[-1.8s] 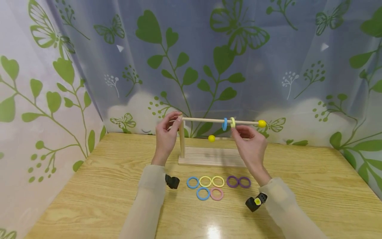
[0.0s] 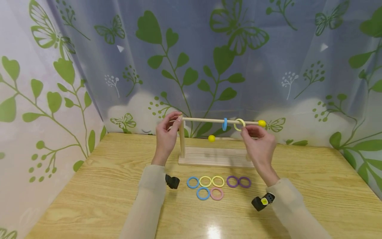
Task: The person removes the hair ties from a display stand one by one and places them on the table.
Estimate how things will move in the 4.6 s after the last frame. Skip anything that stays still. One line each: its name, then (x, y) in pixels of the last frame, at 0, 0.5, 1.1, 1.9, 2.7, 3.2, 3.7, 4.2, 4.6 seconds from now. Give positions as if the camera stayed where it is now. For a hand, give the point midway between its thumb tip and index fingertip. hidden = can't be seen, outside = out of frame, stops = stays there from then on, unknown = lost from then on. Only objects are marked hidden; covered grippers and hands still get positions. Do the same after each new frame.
yellow hair tie: (239, 125) (246, 124) (254, 124) (263, 124) (269, 124) (267, 135) (263, 143) (258, 151) (253, 157)
right hand: (241, 128) (248, 127) (255, 127) (263, 127) (269, 127) (269, 135) (265, 142) (260, 149) (256, 154)

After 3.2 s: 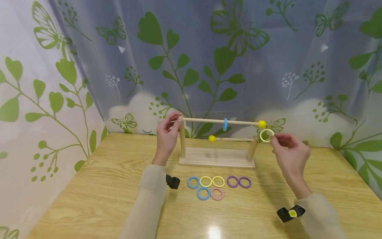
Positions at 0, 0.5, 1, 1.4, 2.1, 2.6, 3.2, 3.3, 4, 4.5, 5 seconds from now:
yellow hair tie: (267, 135) (263, 143) (258, 151) (253, 157) (248, 164) (244, 172) (238, 182) (236, 184) (231, 193) stops
right hand: (269, 135) (265, 142) (260, 149) (256, 155) (249, 161) (246, 168) (240, 177) (239, 179) (232, 187) (234, 185) (237, 176)

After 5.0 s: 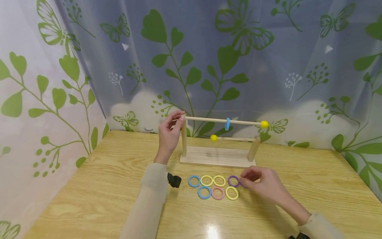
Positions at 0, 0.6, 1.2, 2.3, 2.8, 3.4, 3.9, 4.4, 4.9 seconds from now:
blue hair tie: (227, 124) (227, 124) (227, 124) (227, 124) (227, 124) (228, 123) (233, 122) (237, 122) (242, 122)
right hand: (238, 176) (240, 159) (236, 146) (228, 134) (225, 130) (226, 128) (230, 127) (235, 127) (240, 127)

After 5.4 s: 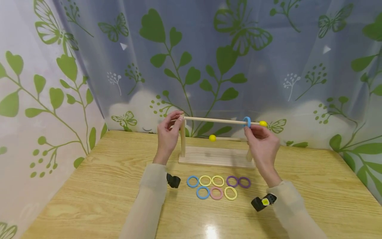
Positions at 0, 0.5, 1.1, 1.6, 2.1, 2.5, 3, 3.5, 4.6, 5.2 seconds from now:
blue hair tie: (247, 122) (252, 123) (258, 123) (263, 123) (269, 125) (271, 130) (268, 141) (264, 153) (257, 174) (253, 186)
right hand: (244, 127) (248, 127) (253, 128) (259, 129) (264, 130) (267, 135) (267, 143) (263, 152) (257, 169) (253, 179)

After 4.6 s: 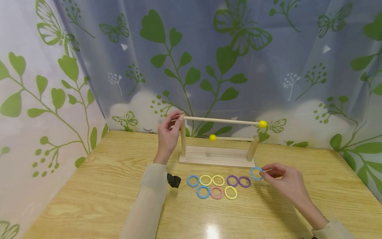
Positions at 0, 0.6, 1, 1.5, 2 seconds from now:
blue hair tie: (257, 173) (253, 185) (250, 189) (247, 192) (245, 193)
right hand: (257, 169) (253, 179) (249, 182) (246, 185) (245, 185)

